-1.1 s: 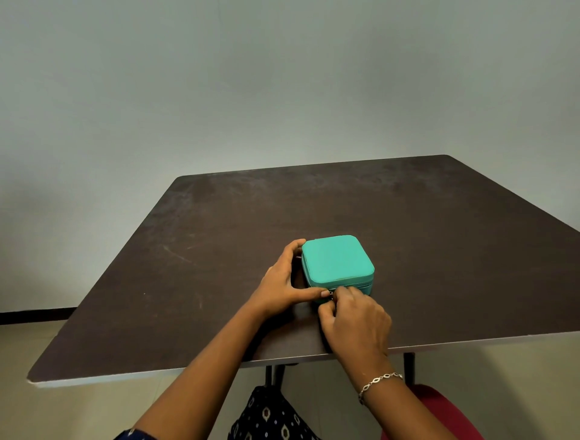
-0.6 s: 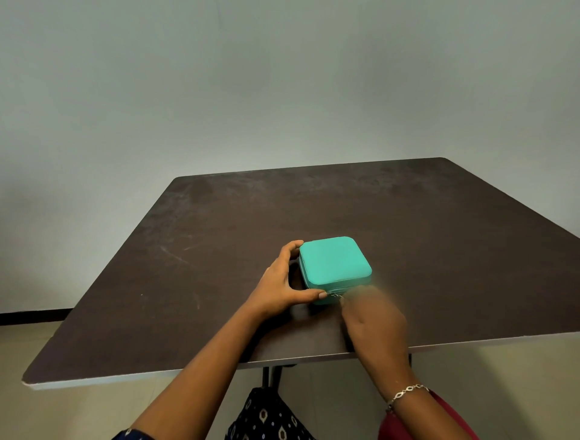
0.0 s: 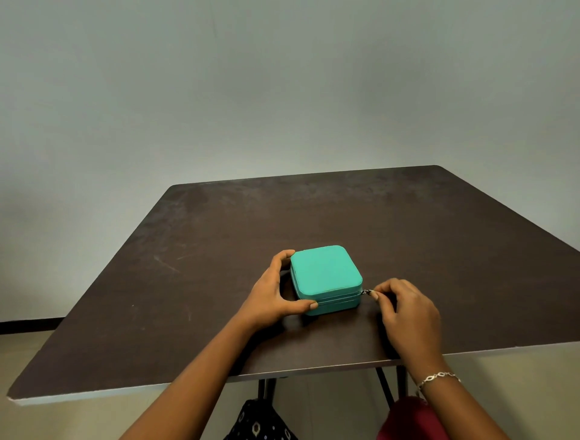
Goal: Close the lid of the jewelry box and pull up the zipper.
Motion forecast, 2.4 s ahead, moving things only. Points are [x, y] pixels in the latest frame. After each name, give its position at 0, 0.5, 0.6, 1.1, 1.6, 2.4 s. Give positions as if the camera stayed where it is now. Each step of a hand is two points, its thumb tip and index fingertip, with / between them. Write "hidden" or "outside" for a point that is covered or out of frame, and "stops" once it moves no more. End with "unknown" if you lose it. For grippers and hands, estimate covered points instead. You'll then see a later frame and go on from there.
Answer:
turquoise zippered jewelry box: [326, 279] [327, 279] [328, 280] [329, 280] [329, 279] [331, 252]
left hand: [315, 303]/[299, 251] [319, 304]/[303, 250] [319, 305]/[305, 251] [320, 304]/[303, 250] [320, 304]/[301, 249] [312, 232]/[316, 235]
right hand: [376, 292]/[377, 298] [365, 266]/[364, 270] [363, 263]/[362, 266] [350, 249]/[348, 252] [356, 243]/[347, 243] [368, 236]/[342, 234]

